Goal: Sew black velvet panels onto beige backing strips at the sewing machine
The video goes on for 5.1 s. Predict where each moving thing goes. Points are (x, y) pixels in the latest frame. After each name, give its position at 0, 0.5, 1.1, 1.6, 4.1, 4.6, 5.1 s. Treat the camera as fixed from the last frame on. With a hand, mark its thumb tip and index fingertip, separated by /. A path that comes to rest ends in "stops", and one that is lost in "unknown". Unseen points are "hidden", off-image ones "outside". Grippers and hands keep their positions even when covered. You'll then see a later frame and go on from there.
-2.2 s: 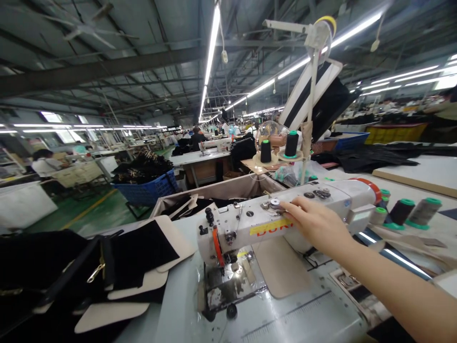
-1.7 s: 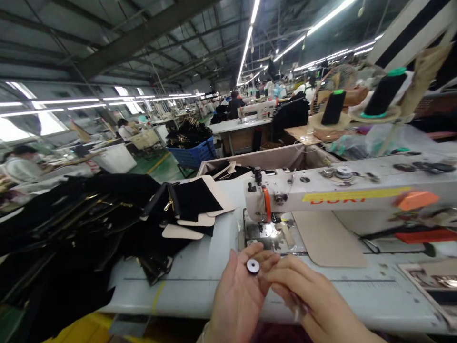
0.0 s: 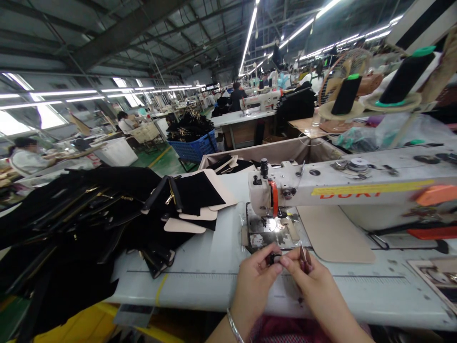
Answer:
metal bobbin case: (271, 258) (272, 261) (282, 273) (250, 261) hidden hidden hidden
small thread snips: (305, 259) (308, 269) (309, 266) (297, 275) hidden (293, 245) (283, 251)
left hand: (283, 267)/(277, 244) (280, 265)/(274, 250) (285, 271)/(280, 265) (256, 262)/(252, 249) unknown
right hand: (284, 259)/(287, 264) (287, 266)/(286, 270) (289, 261)/(289, 263) (303, 282)/(307, 292) unknown

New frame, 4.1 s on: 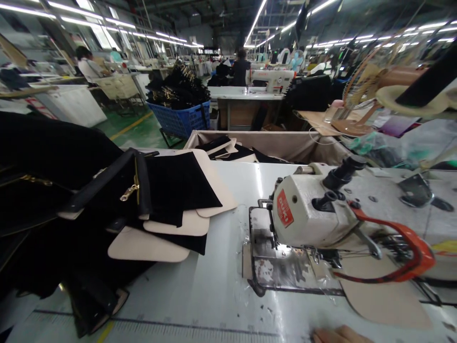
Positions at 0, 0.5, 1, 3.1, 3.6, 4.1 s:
small thread snips: hidden (321, 291) (310, 301) hidden hidden (328, 281)

